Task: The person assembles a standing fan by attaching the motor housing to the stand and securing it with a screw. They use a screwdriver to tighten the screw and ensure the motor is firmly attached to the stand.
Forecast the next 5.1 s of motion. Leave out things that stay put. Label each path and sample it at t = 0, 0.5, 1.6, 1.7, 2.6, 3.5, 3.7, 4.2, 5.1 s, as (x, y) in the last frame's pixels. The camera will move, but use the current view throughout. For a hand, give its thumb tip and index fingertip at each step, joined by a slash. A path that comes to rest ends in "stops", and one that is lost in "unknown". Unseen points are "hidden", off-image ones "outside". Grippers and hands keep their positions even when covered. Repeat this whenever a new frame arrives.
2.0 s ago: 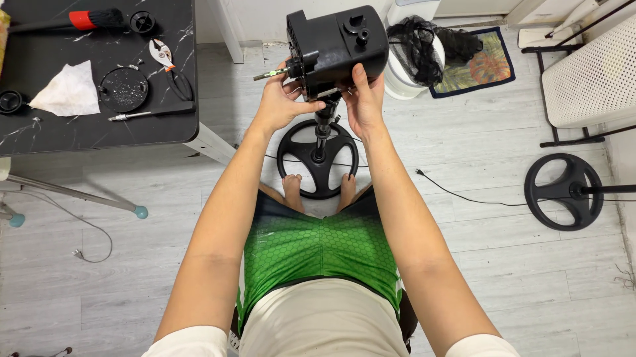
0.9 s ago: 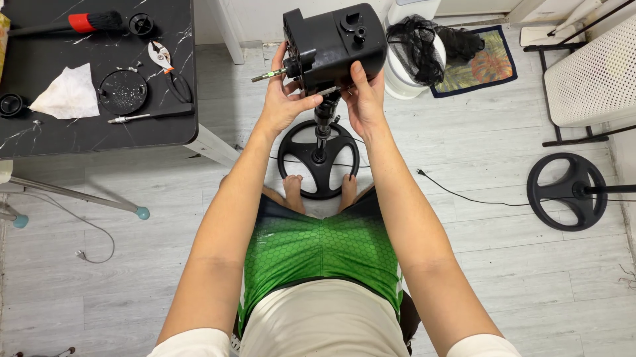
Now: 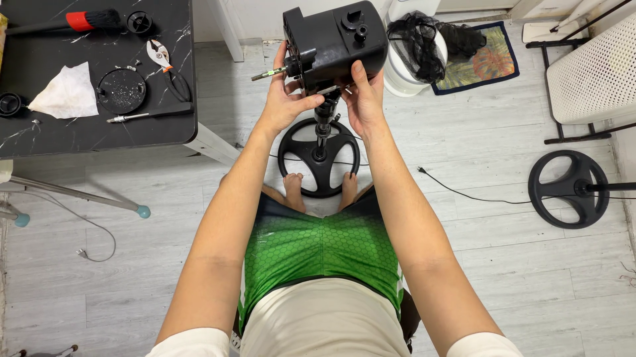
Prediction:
black standing fan with motor housing: (334, 51) (335, 49) (313, 43) (313, 43) (313, 43) (313, 43) (313, 43) (323, 39) (337, 48)
left hand: (320, 100)/(283, 43) (322, 102)/(281, 40) (172, 84)/(179, 74) (162, 85)/(166, 78) (142, 78)/(124, 66) (161, 42)/(188, 30) (208, 40)/(235, 25) (253, 14)/(289, 8) (350, 67)/(338, 37)
right hand: (358, 64)/(363, 49) (354, 67)/(384, 48) (191, 99)/(183, 90) (180, 96)/(171, 87) (147, 70)/(134, 56) (165, 42)/(162, 33) (212, 45)/(211, 31) (339, 92)/(337, 85) (392, 63)/(382, 60)

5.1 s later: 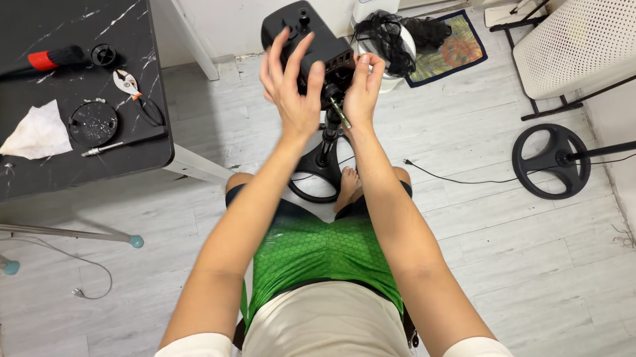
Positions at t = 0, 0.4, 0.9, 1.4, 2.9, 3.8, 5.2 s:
black standing fan with motor housing: (310, 52) (315, 61) (309, 55) (308, 55) (327, 52) (333, 63) (334, 63)
left hand: (324, 68)/(310, 40) (323, 57)/(320, 38) (317, 52)/(314, 34) (316, 57)/(308, 18) (293, 64)/(293, 37) (280, 71)/(294, 57) (324, 115)/(288, 57)
right hand: (367, 60)/(357, 58) (359, 55)/(347, 56) (357, 60)/(351, 52) (359, 60)/(351, 60) (379, 42)/(367, 33) (398, 77)/(389, 68) (358, 100)/(349, 98)

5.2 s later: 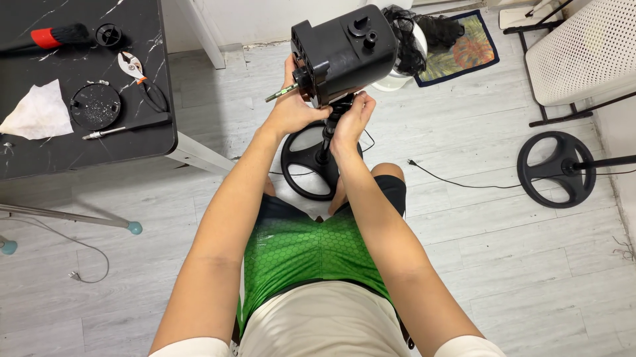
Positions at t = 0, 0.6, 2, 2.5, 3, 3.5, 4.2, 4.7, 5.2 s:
black standing fan with motor housing: (343, 57) (358, 63) (350, 68) (337, 43) (334, 31) (338, 35) (337, 39) (340, 42) (335, 46)
small metal screw: hidden hidden hidden (344, 81) (354, 67) (342, 71) (339, 74) (343, 74) (341, 80)
left hand: (331, 109)/(296, 48) (350, 119)/(314, 62) (348, 120)/(312, 47) (333, 86)/(299, 15) (330, 77)/(299, 1) (330, 79)/(301, 5) (330, 85)/(303, 9) (329, 88)/(304, 11) (327, 93)/(296, 14)
right hand: (365, 96)/(355, 93) (376, 90)/(367, 85) (409, 68)/(401, 68) (347, 84)/(353, 76) (352, 74)/(357, 67) (343, 76)/(346, 66) (338, 81)/(342, 70) (345, 77)/(355, 68) (341, 85)/(352, 77)

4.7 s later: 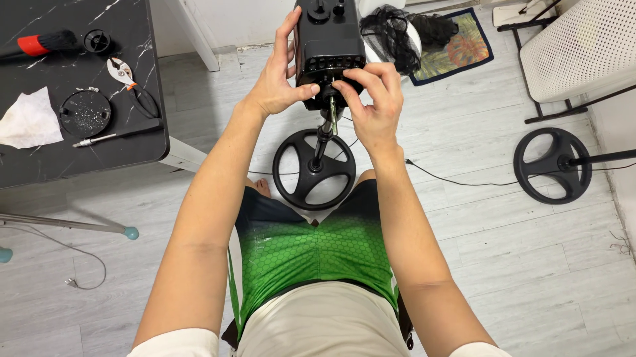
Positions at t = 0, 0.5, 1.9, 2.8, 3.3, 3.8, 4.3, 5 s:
black standing fan with motor housing: (330, 47) (325, 50) (312, 81) stops
black-handled screwdriver: (117, 135) (117, 135) (117, 135) (117, 135) (117, 135) (121, 134) (113, 111) (237, 102)
small metal screw: (334, 79) (331, 85) hidden (185, 90) hidden hidden hidden (247, 75)
left hand: (321, 92)/(293, 15) (319, 98)/(285, 19) (309, 106)/(294, 72) (196, 103)/(180, 91) (136, 132)/(123, 120) (135, 138)/(113, 121) (130, 105)/(146, 98) (246, 105)/(253, 117)
right hand: (335, 82)/(345, 73) (332, 90)/(343, 82) (314, 107)/(318, 104) (189, 94)/(182, 84) (136, 133)/(147, 126) (151, 136)/(159, 132) (157, 122)/(161, 121) (243, 84)/(247, 71)

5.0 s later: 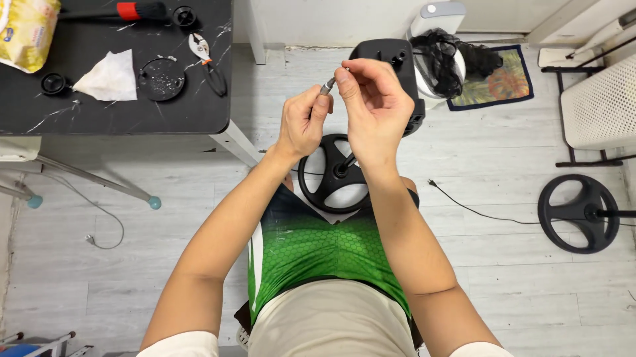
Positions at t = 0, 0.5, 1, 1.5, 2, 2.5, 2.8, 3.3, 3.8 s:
black standing fan with motor housing: (394, 79) (394, 79) (394, 79) (394, 79) (394, 79) (394, 79) (394, 79) (394, 79) (415, 86)
black-handled screwdriver: (324, 91) (335, 92) (298, 88) (240, 89) (217, 94) (199, 98) (188, 101) (191, 105) (191, 105)
small metal screw: (344, 68) (351, 75) hidden hidden hidden hidden hidden hidden (449, 109)
left hand: (326, 96)/(325, 109) (334, 96)/(339, 99) (299, 95)/(304, 98) (236, 95)/(249, 93) (215, 93)/(222, 92) (211, 86)/(207, 75) (213, 89)/(208, 73) (341, 106)/(353, 71) (401, 127)/(419, 60)
right hand: (339, 75)/(345, 64) (346, 83)/(349, 72) (304, 74)/(301, 64) (239, 73)/(228, 70) (230, 53)/(221, 50) (228, 80)/(225, 80) (230, 97)/(231, 96) (313, 94)/(318, 93) (459, 109)/(450, 108)

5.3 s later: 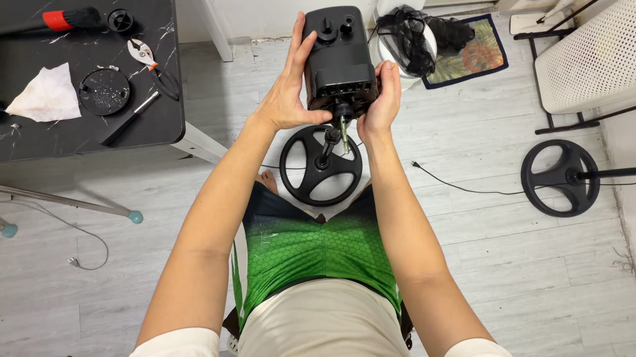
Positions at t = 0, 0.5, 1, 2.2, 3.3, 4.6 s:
black standing fan with motor housing: (340, 61) (337, 57) (332, 41) (337, 39) (339, 38) (349, 26)
small metal screw: hidden hidden hidden (374, 31) (377, 31) (340, 63)
left hand: (330, 119)/(310, 35) (335, 108)/(300, 33) (332, 80)/(286, 10) (328, 43)/outside outside (337, 42)/(344, 29)
right hand: (391, 65)/(378, 77) (387, 60)/(369, 61) (379, 35)/(364, 36) (369, 35)/(375, 36) (373, 40)/(378, 37) (336, 67)/(341, 64)

